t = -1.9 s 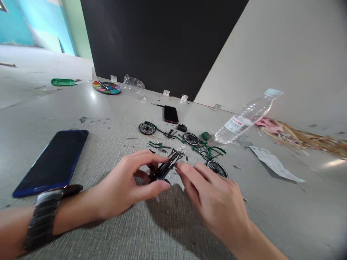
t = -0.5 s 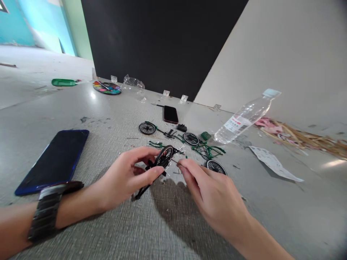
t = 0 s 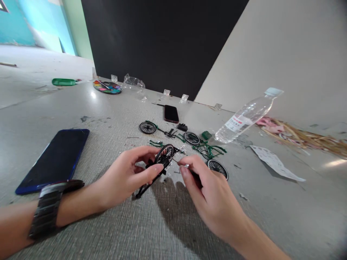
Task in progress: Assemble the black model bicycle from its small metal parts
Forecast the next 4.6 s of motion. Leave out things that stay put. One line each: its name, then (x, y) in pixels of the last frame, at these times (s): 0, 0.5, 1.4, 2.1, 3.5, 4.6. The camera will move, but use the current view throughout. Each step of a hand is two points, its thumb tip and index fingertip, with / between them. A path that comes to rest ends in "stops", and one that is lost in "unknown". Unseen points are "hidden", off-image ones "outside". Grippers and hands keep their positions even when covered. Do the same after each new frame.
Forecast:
black model bicycle frame with rear wheel: (159, 165) (160, 165) (162, 168) (163, 171) (160, 181) (163, 177)
small black-handled screwdriver: (191, 172) (192, 171) (191, 175) (190, 173) (186, 180) (191, 179)
left hand: (165, 165)/(167, 157) (164, 166)/(168, 159) (166, 170)/(169, 162) (167, 174)/(170, 168) (165, 172)/(165, 175) (165, 173)/(168, 169)
right hand: (182, 170)/(179, 170) (184, 170)/(180, 168) (180, 173)/(178, 173) (180, 172)/(179, 176) (173, 177)/(177, 186) (179, 175)/(171, 168)

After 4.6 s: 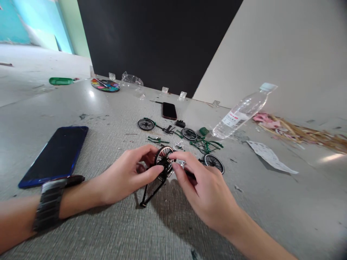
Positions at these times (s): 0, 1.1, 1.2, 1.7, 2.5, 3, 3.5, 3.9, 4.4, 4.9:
black model bicycle frame with rear wheel: (160, 170) (161, 164) (161, 164) (162, 165) (160, 162) (160, 162) (164, 157) stops
small black-handled screwdriver: (187, 171) (190, 170) (190, 170) (192, 169) (194, 167) (193, 168) (192, 170) (177, 161) (176, 157) (183, 159)
left hand: (163, 166)/(166, 163) (164, 167)/(165, 157) (164, 170)/(166, 157) (164, 169)/(165, 158) (162, 170)/(167, 157) (163, 170)/(167, 159) (163, 170)/(167, 155) (162, 169)/(165, 155) (163, 164)/(166, 152) (162, 166)/(167, 157)
right hand: (175, 167)/(169, 161) (178, 166)/(179, 166) (177, 166)/(178, 167) (182, 166)/(184, 168) (184, 165)/(184, 168) (183, 166)/(183, 167) (181, 167)/(181, 169) (179, 156)/(180, 167) (187, 167)/(177, 160) (176, 155)/(176, 166)

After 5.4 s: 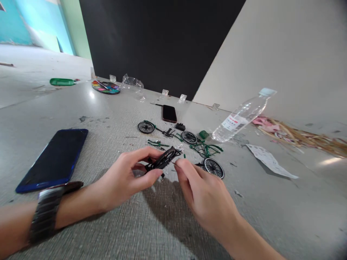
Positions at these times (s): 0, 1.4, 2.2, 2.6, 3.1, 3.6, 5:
black model bicycle frame with rear wheel: (162, 160) (159, 168) (161, 167) (162, 171) (160, 172) stops
small black-handled screwdriver: (175, 164) hidden hidden hidden (182, 188) (184, 189) (189, 184)
left hand: (161, 170)/(166, 160) (158, 166)/(167, 158) (167, 189)/(168, 153) (158, 164)/(167, 160) (157, 171)/(161, 165) (155, 171)/(156, 165) (165, 209)/(168, 153)
right hand: (180, 172)/(176, 173) (173, 172)/(173, 178) (167, 173)/(170, 175) (166, 177)/(167, 176) (162, 189)/(168, 182) (160, 189)/(173, 186) (167, 182)/(168, 174)

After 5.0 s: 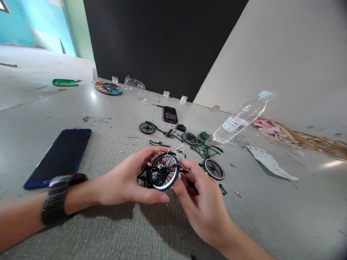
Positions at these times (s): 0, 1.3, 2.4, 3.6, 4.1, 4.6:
black model bicycle frame with rear wheel: (160, 172) (159, 169) (156, 166) (157, 163) (157, 163) (155, 160)
left hand: (166, 206)/(169, 153) (163, 202)/(166, 146) (156, 198)/(163, 142) (159, 195)/(165, 141) (159, 189)/(164, 144) (160, 185)/(162, 141)
right hand: (169, 180)/(170, 173) (165, 179)/(168, 190) (170, 183)/(168, 177) (170, 198)/(166, 198) (164, 195)/(164, 192) (166, 191)/(165, 188)

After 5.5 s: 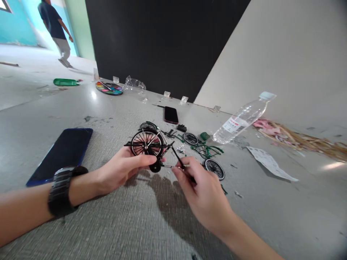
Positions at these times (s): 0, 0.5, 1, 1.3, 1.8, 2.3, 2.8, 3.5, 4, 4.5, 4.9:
black model bicycle frame with rear wheel: (155, 149) (165, 161) (165, 169) (166, 173) (162, 166) (163, 176) (162, 176) (163, 168) (162, 167) (158, 157) (159, 160)
left hand: (161, 156)/(162, 156) (164, 168)/(168, 159) (167, 175)/(164, 176) (167, 178)/(168, 177) (163, 161)/(162, 167) (166, 175)/(164, 176) (167, 174)/(165, 176) (165, 163)/(163, 165) (165, 161)/(162, 164) (161, 151)/(158, 155) (161, 153)/(157, 160)
right hand: (175, 169)/(178, 171) (190, 161)/(188, 155) (185, 163)/(183, 158) (188, 161)/(185, 154) (189, 156)/(181, 152) (177, 167)/(172, 167) (174, 171)/(173, 153) (183, 169)/(179, 150) (193, 159)/(193, 146) (190, 155)/(182, 149) (182, 163)/(183, 155)

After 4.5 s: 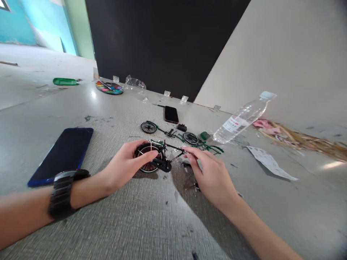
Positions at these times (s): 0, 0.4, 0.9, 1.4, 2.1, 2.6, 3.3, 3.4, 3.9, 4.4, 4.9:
black model bicycle frame with rear wheel: (158, 157) (160, 159) (159, 157) (159, 157) (156, 153) (152, 146) (141, 140) stops
small black-handled screwdriver: hidden hidden hidden hidden hidden hidden hidden hidden (195, 169) (207, 190) (207, 190)
small black bicycle fork piece: (197, 186) (197, 186) (197, 186) (197, 186) (197, 186) (181, 172) (169, 181) (168, 181) (160, 175) (161, 175) (162, 170)
left hand: (161, 151)/(159, 155) (162, 153)/(158, 159) (161, 150)/(159, 154) (162, 151)/(158, 156) (157, 148)/(156, 135) (151, 153)/(151, 134) (169, 185)/(173, 171) (169, 184)/(173, 171) (167, 170)/(167, 165) (168, 177)/(165, 169) (168, 177)/(163, 168)
right hand: (191, 155)/(182, 149) (182, 162)/(183, 154) (191, 153)/(186, 149) (188, 154)/(183, 146) (192, 152)/(188, 140) (183, 160)/(176, 153) (172, 179)/(170, 179) (171, 181)/(170, 180) (186, 159)/(180, 152) (191, 165)/(189, 168) (216, 162)/(216, 165)

